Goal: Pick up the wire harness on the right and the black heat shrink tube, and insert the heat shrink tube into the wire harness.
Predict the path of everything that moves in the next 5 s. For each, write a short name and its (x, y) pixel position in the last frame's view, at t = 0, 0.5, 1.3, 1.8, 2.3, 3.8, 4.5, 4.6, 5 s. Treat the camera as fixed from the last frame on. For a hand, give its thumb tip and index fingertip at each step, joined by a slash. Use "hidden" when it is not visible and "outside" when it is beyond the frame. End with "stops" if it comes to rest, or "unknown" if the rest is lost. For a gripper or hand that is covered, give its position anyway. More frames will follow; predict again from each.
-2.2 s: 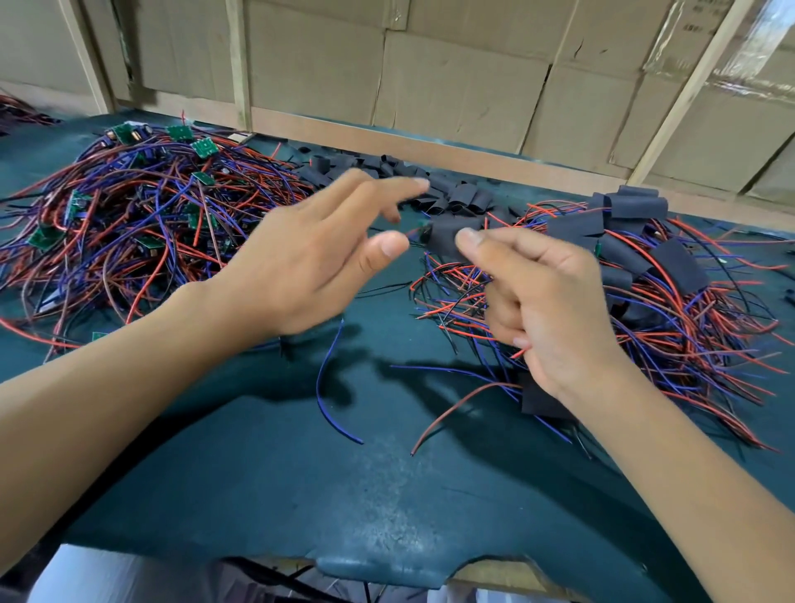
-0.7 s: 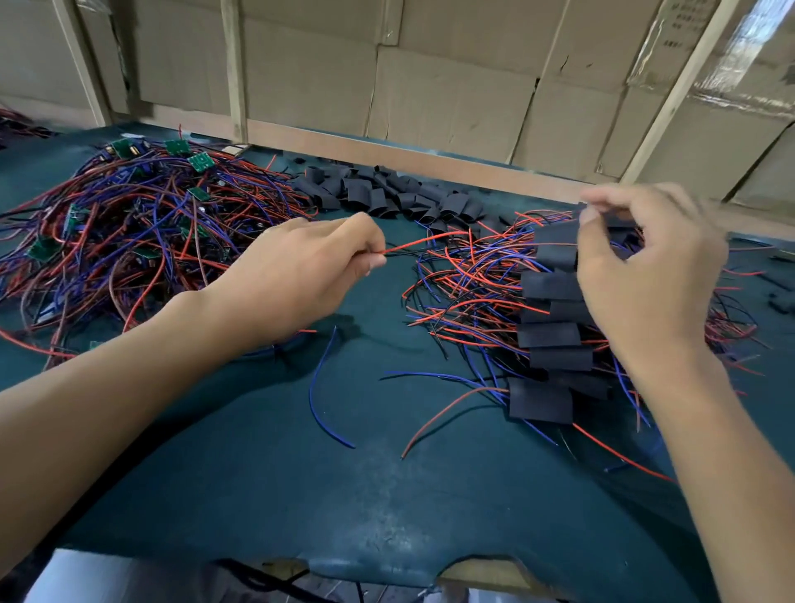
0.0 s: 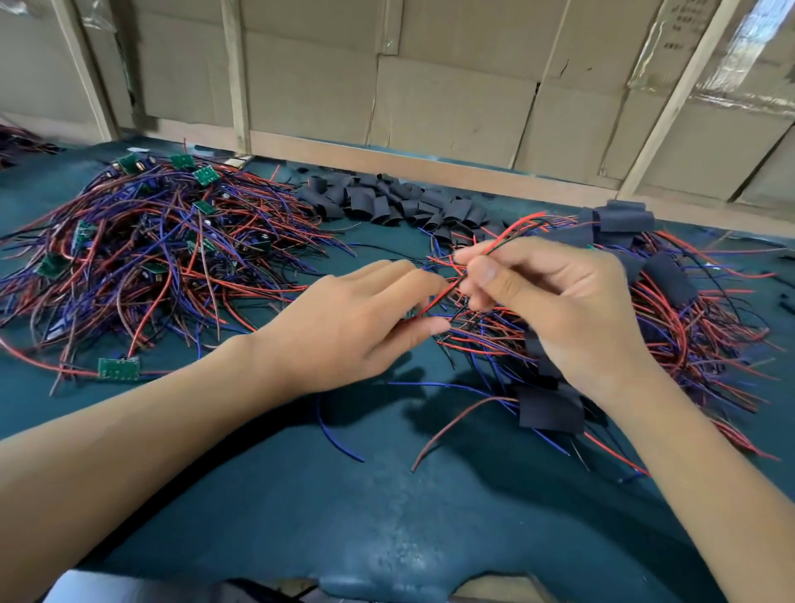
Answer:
wire harness with green circuit board: (445, 298) (428, 334) (438, 335) (445, 321) (447, 272) (486, 322) (483, 328) (480, 325) (449, 274)
black heat shrink tube: hidden hidden hidden (376, 177) (388, 275) (357, 248) (379, 277) (381, 276) (350, 247)
left hand: (440, 317)/(435, 291) (361, 235)/(385, 204) (323, 228)/(334, 229) (389, 181)/(394, 168) (420, 277)/(413, 243) (376, 218)/(380, 263) (407, 247)/(370, 267) (410, 238)/(372, 261) (375, 223)/(345, 249)
right hand: (473, 269)/(465, 264) (480, 279)/(483, 300) (453, 298)/(449, 300) (465, 278)/(453, 272) (453, 264)/(441, 302) (450, 286)/(419, 267) (444, 306)/(427, 285) (441, 299)/(430, 292) (451, 281)/(442, 273)

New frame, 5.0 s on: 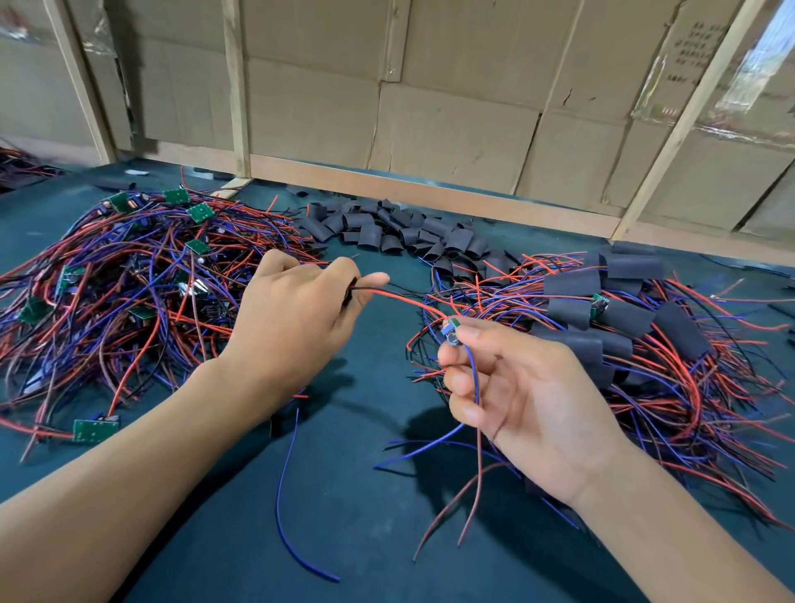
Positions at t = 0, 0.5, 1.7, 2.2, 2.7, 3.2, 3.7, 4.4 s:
wire harness with green circuit board: (451, 329) (424, 333) (418, 350) (424, 352) (425, 360) (420, 354) (433, 340) (599, 289)
black heat shrink tube: (348, 295) (401, 342) (405, 354) (409, 356) (419, 363) (416, 354) (431, 336) (599, 289)
left hand: (374, 273)/(342, 294) (403, 312)/(391, 322) (421, 318)/(400, 330) (424, 315)/(401, 331) (400, 333)/(409, 341) (409, 332)/(406, 338) (423, 326)/(461, 271) (363, 325)/(354, 323)
right hand: (453, 343)/(444, 335) (436, 353)/(428, 349) (435, 368)/(443, 376) (432, 361)/(460, 380) (427, 363)/(470, 385) (421, 379)/(424, 366) (429, 365)/(438, 339) (635, 270)/(626, 281)

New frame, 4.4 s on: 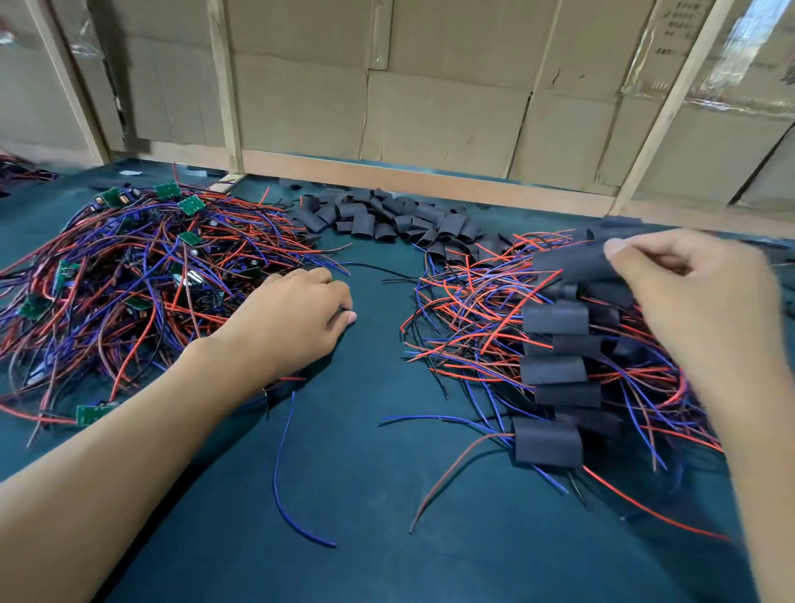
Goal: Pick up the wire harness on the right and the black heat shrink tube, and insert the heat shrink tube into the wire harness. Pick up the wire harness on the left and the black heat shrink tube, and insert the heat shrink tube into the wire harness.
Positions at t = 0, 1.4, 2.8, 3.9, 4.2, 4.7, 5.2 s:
wire harness with green circuit board: (584, 261) (591, 294) stops
black heat shrink tube: (584, 261) (591, 294) stops
wire harness with green circuit board: (94, 413) hidden hidden (326, 313) (387, 317) (414, 325) (392, 341)
left hand: (355, 309)/(347, 308) (290, 309)/(301, 311) (294, 314)/(303, 305) (356, 327)/(383, 296) (426, 312)/(436, 268) (430, 303)/(436, 276) (424, 324)/(433, 302)
right hand: (618, 239)/(610, 252) (441, 332)/(426, 328) (415, 360)/(413, 367) (400, 373)/(394, 376) (379, 380)/(388, 377) (423, 313)/(410, 329) (498, 264)/(480, 265)

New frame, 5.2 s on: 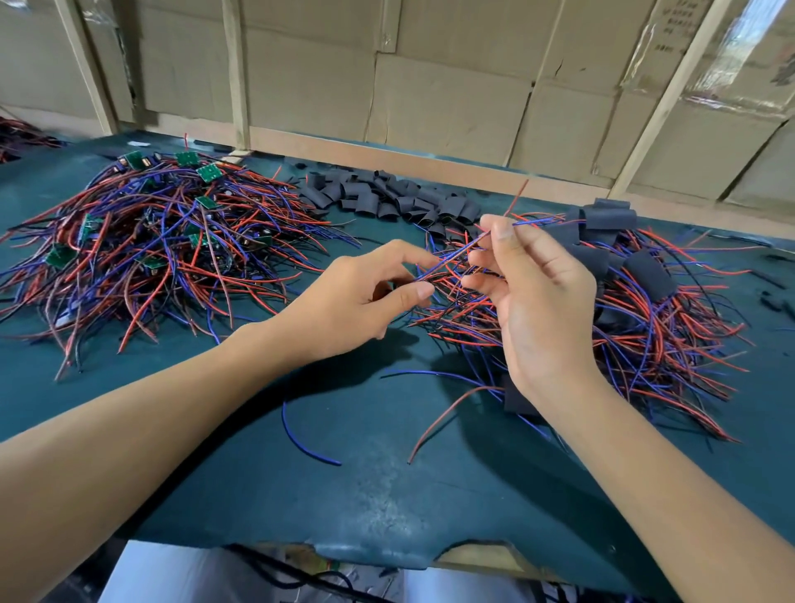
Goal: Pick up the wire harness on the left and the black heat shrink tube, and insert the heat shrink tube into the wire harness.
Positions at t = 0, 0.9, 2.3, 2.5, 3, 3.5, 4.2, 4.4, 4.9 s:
wire harness with green circuit board: (400, 286) (407, 298) (408, 323) (450, 341) (490, 358) (490, 356) (455, 283) (452, 306) (483, 238)
black heat shrink tube: hidden hidden (343, 178) (370, 189) (414, 276) (413, 268) (381, 246) (346, 213) (353, 236)
left hand: (425, 286)/(435, 266) (434, 307)/(440, 284) (345, 196)/(344, 162) (377, 196)/(381, 151) (409, 296)/(419, 227) (409, 285)/(413, 223) (392, 251)/(389, 212) (353, 223)/(345, 195) (358, 241)/(360, 218)
right hand: (496, 231)/(480, 231) (500, 247)/(486, 236) (472, 250)/(454, 230) (498, 232)/(470, 226) (453, 261)/(441, 284) (448, 272)/(444, 296) (431, 288)/(434, 306) (437, 273)/(437, 295) (490, 236)/(446, 233)

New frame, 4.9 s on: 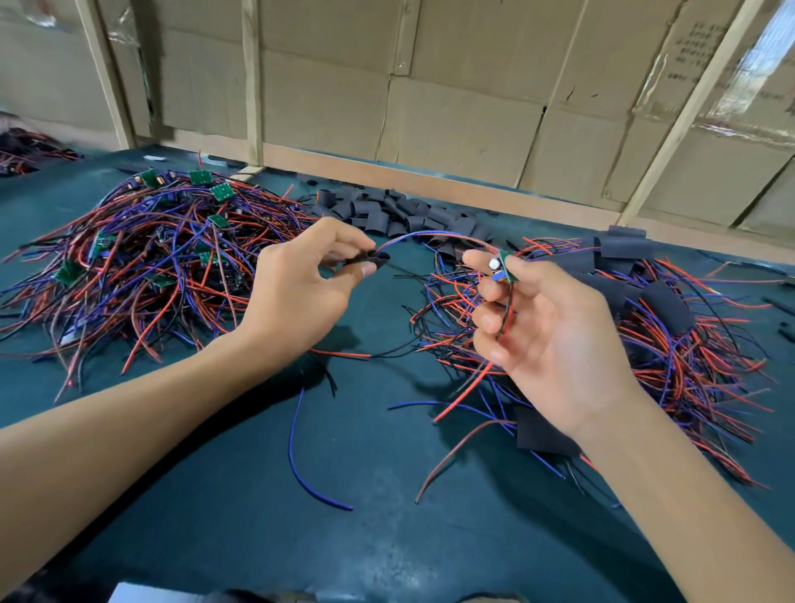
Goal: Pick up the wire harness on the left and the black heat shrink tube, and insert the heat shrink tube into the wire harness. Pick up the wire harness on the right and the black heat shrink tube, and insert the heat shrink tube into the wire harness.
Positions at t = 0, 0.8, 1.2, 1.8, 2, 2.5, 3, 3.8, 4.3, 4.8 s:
wire harness with green circuit board: (498, 267) (447, 281) (445, 304) (439, 302) (471, 259) (596, 264) stops
black heat shrink tube: (365, 260) (421, 276) (437, 304) (431, 302) (471, 259) (596, 264) stops
wire harness with green circuit board: hidden hidden hidden hidden hidden hidden (337, 273) (333, 297) (369, 290) (436, 292)
left hand: (369, 264)/(372, 242) (416, 285)/(425, 244) (420, 297)/(453, 269) (419, 291)/(458, 259) (426, 291)/(441, 220) (304, 286)/(319, 272) (310, 263)/(324, 261) (322, 301)/(340, 289) (361, 276)/(361, 281) (427, 299)/(441, 258)
right hand: (506, 265)/(460, 261) (460, 298)/(459, 286) (449, 305)/(457, 284) (449, 302)/(455, 292) (489, 271)/(503, 262) (611, 260)/(610, 273) (507, 278)/(497, 271) (450, 321)/(441, 323) (445, 324)/(434, 326) (448, 305)/(429, 292)

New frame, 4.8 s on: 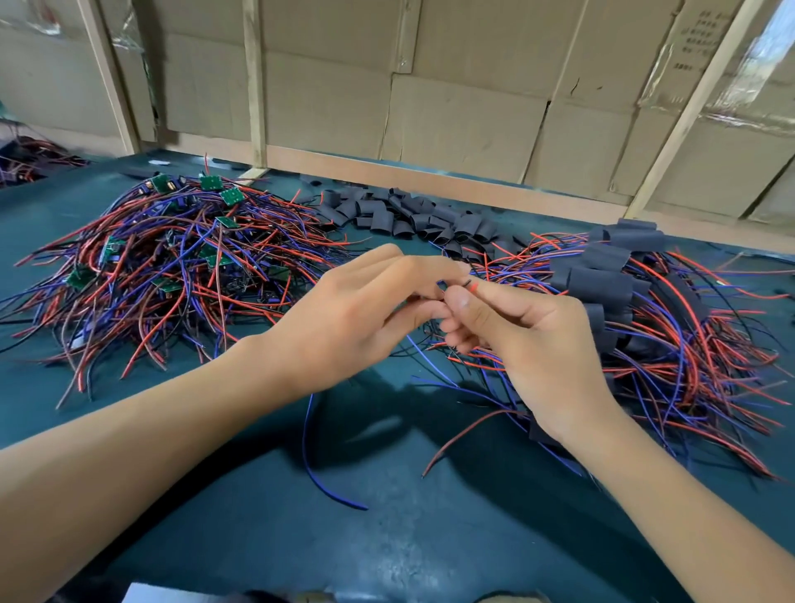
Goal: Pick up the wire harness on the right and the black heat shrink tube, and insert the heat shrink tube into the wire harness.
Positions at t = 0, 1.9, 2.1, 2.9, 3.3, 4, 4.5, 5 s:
wire harness with green circuit board: (447, 288) (424, 370) (431, 368) (497, 392) (499, 388) (503, 399) (477, 381) (472, 261)
black heat shrink tube: hidden hidden (396, 260) (420, 284) (399, 292) (411, 303) (340, 242) (316, 217)
left hand: (438, 297)/(452, 254) (411, 239)/(380, 241) (407, 243)/(377, 249) (417, 314)/(436, 260) (404, 315)/(426, 271) (417, 312)/(434, 303) (361, 244)/(367, 258) (335, 231)/(334, 204)
right hand: (459, 301)/(440, 290) (439, 307)/(436, 297) (468, 295)/(456, 280) (459, 293)/(441, 300) (463, 307)/(445, 325) (456, 304)/(441, 328) (427, 349)/(431, 357) (480, 292)/(458, 264)

